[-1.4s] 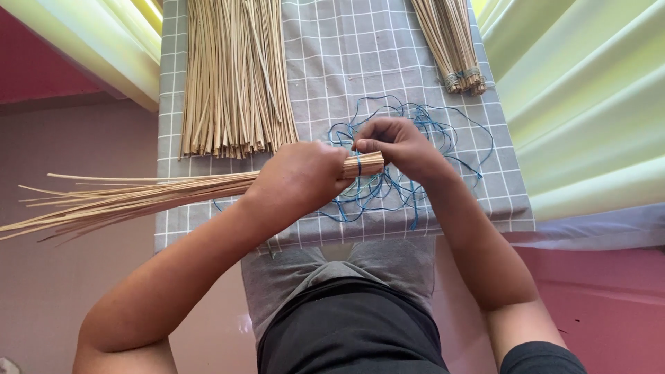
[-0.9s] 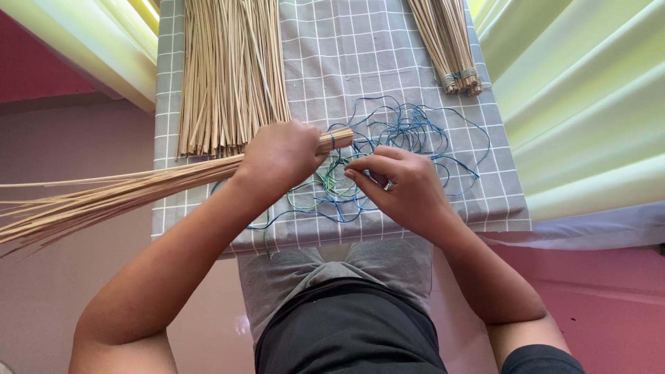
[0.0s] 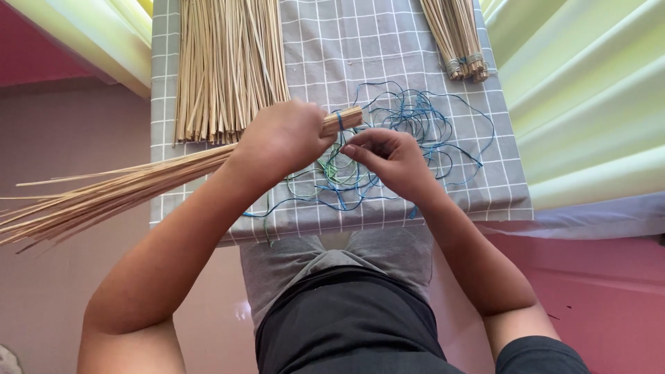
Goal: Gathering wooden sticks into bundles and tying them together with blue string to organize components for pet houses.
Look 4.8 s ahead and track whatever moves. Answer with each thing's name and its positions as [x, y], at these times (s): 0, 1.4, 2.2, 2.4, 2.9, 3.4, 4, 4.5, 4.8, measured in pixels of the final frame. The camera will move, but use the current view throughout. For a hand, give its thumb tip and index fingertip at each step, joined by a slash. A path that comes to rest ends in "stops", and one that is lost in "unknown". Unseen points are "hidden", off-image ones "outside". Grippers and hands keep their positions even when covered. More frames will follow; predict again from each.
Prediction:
bundle of wooden sticks: [182, 169] [178, 173] [202, 185] [204, 184] [203, 179] [201, 180] [202, 180] [201, 176] [195, 179]
blue string: [341, 124] [332, 136] [354, 157] [353, 153] [351, 149] [351, 150] [357, 155] [354, 146] [350, 140]
left hand: [327, 138]/[315, 139] [316, 151]/[305, 149] [338, 175]/[327, 173] [337, 170]/[321, 170] [334, 166]/[316, 166] [334, 167]/[315, 167] [342, 174]/[328, 174] [341, 164]/[324, 166] [340, 161]/[321, 165]
right hand: [348, 149]/[346, 148] [350, 157]/[347, 156] [351, 136]/[345, 138] [351, 136]/[345, 137] [352, 137]/[346, 138] [352, 138]/[347, 141] [351, 135]/[345, 138] [357, 140]/[349, 138] [354, 149]/[349, 143]

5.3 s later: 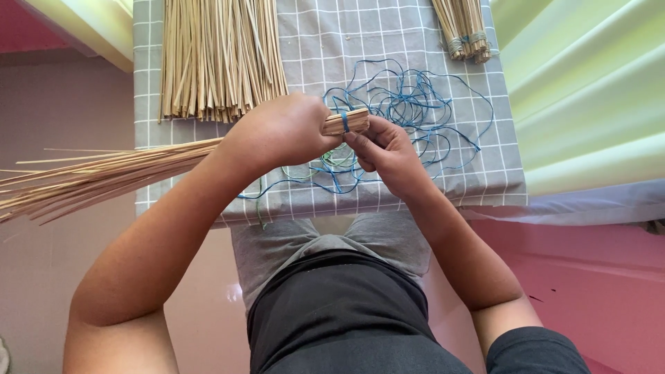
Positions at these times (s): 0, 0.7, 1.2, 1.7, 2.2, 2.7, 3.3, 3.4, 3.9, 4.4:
bundle of wooden sticks: [179, 159] [178, 159] [165, 158] [177, 165] [186, 164] [198, 158] [199, 158] [198, 162] [207, 162] [207, 162]
blue string: [345, 123] [344, 123] [332, 112] [351, 144] [357, 149] [361, 146] stops
left hand: [336, 144]/[314, 147] [335, 145]/[314, 149] [317, 131]/[302, 135] [332, 160]/[321, 157] [340, 166]/[324, 162] stops
right hand: [349, 133]/[343, 128] [349, 136]/[344, 130] [344, 140]/[339, 137] [361, 127]/[353, 134] [357, 133]/[355, 131] [363, 134]/[362, 130] [364, 132]/[364, 129] [364, 132]/[364, 129] [362, 118]/[362, 114] [356, 115]/[357, 114]

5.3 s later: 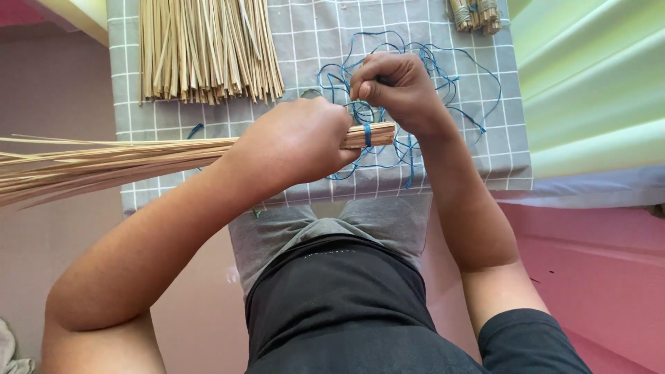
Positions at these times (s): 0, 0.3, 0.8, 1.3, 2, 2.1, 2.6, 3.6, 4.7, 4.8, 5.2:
bundle of wooden sticks: [185, 155] [178, 146] [158, 126] [181, 156] [168, 145] [158, 133] [173, 153] [187, 169] [161, 147] [160, 150] [172, 164]
blue string: [367, 134] [364, 119] [331, 73] [362, 130] [349, 103] [335, 77] [355, 128] [370, 161] [325, 85] [327, 88] [355, 123]
left hand: [349, 150]/[319, 152] [346, 141]/[328, 142] [314, 98]/[301, 97] [343, 152]/[333, 144] [337, 120]/[322, 123] [322, 102]/[308, 104] [335, 149]/[326, 141] [352, 175]/[340, 168] [313, 109]/[299, 112] [315, 114]/[301, 116] [336, 146]/[324, 144]
right hand: [354, 94]/[354, 95] [355, 94]/[352, 101] [352, 123]/[346, 118] [360, 100]/[350, 98] [356, 116]/[351, 114] [351, 123]/[347, 120] [362, 104]/[358, 113] [387, 78]/[350, 80] [359, 132]/[351, 131] [364, 124]/[358, 128] [363, 86]/[358, 92]

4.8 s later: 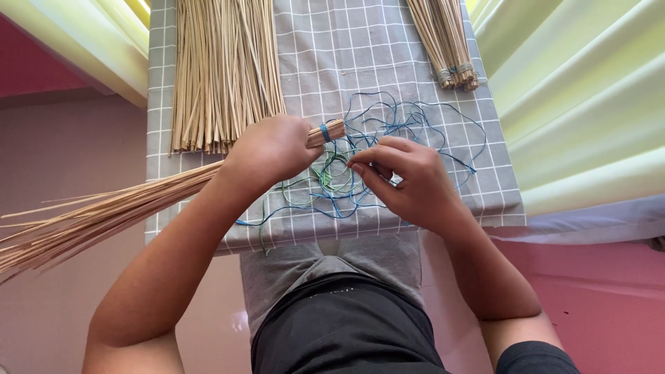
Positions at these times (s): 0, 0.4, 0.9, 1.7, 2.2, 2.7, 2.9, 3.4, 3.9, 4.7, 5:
bundle of wooden sticks: [179, 186] [188, 198] [196, 199] [186, 183] [190, 172] [187, 174] [192, 176] [203, 165] [195, 146] [184, 141] [190, 146]
blue string: [325, 133] [350, 161] [357, 166] [347, 151] [337, 104] [344, 132] [354, 145] [351, 108] [327, 70] [294, 59] [309, 74]
left hand: [316, 153]/[303, 155] [334, 181]/[324, 178] [346, 187]/[332, 187] [329, 168]/[321, 163] [325, 126]/[312, 130] [326, 151]/[316, 145] [335, 163]/[326, 155] [345, 124]/[329, 121] [324, 80]/[308, 74] [294, 77]/[280, 52] [306, 87]/[294, 74]
right hand: [357, 162]/[352, 165] [356, 130]/[351, 135] [360, 143]/[349, 147] [350, 127]/[344, 128] [351, 129]/[344, 129] [354, 116]/[348, 116] [355, 123]/[350, 122] [354, 121]/[351, 124] [364, 119]/[362, 109] [361, 134]/[362, 129] [397, 91]/[408, 87]

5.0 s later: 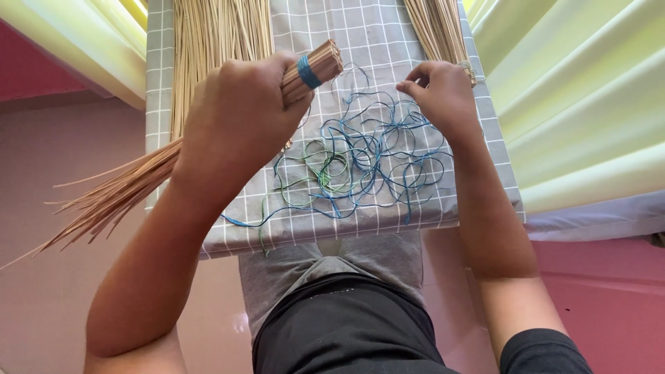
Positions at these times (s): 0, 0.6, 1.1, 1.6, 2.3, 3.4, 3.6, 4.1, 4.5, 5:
bundle of wooden sticks: [189, 146] [202, 170] [213, 214] [186, 174] [196, 199] [193, 203] [203, 208] [194, 197] [201, 205] [201, 209]
blue string: [309, 73] [336, 103] [374, 192] [343, 139] [359, 178] [357, 177] [364, 186] [340, 147] [352, 158] [363, 184]
left hand: [306, 86]/[293, 72] [331, 121]/[311, 133] [354, 205]/[344, 202] [325, 158]/[315, 155] [337, 193]/[333, 185] [334, 190]/[330, 188] [343, 197]/[336, 195] [324, 163]/[314, 167] [334, 176]/[328, 175] [337, 196]/[334, 193]
right hand: [398, 89]/[408, 85] [355, 135]/[347, 137] [370, 87]/[360, 88] [358, 179]/[348, 177] [360, 143]/[352, 143] [367, 148]/[363, 155] [366, 151]/[356, 157] [361, 184]/[353, 187] [364, 180]/[360, 191] [368, 149]/[364, 168]

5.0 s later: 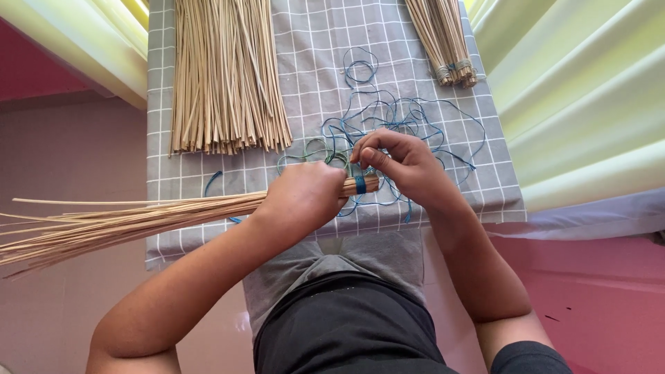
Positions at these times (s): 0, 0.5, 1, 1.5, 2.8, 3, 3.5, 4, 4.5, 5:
bundle of wooden sticks: [199, 210] [204, 208] [257, 208] [295, 226] [300, 229] [300, 229] [289, 230] [277, 236] [251, 229] [251, 242]
blue string: [361, 184] [363, 187] [356, 151] [360, 140] [356, 146] [356, 149] [354, 156] [348, 166] [346, 180] [351, 187]
left hand: [335, 196]/[332, 194] [347, 200]/[335, 192] [370, 166]/[322, 184] [349, 123]/[326, 178] [340, 130]/[323, 185] [340, 131]/[323, 185] [343, 140]/[321, 189] [351, 162]/[320, 201] [350, 183]/[320, 205] [334, 179]/[335, 205]
right hand: [365, 150]/[361, 168] [363, 160]/[358, 173] [372, 160]/[362, 160] [386, 141]/[377, 148] [369, 146]/[379, 123] [373, 148]/[378, 137] [363, 162]/[369, 161] [356, 171]/[358, 171] [354, 183]/[354, 191] [358, 183]/[356, 192]

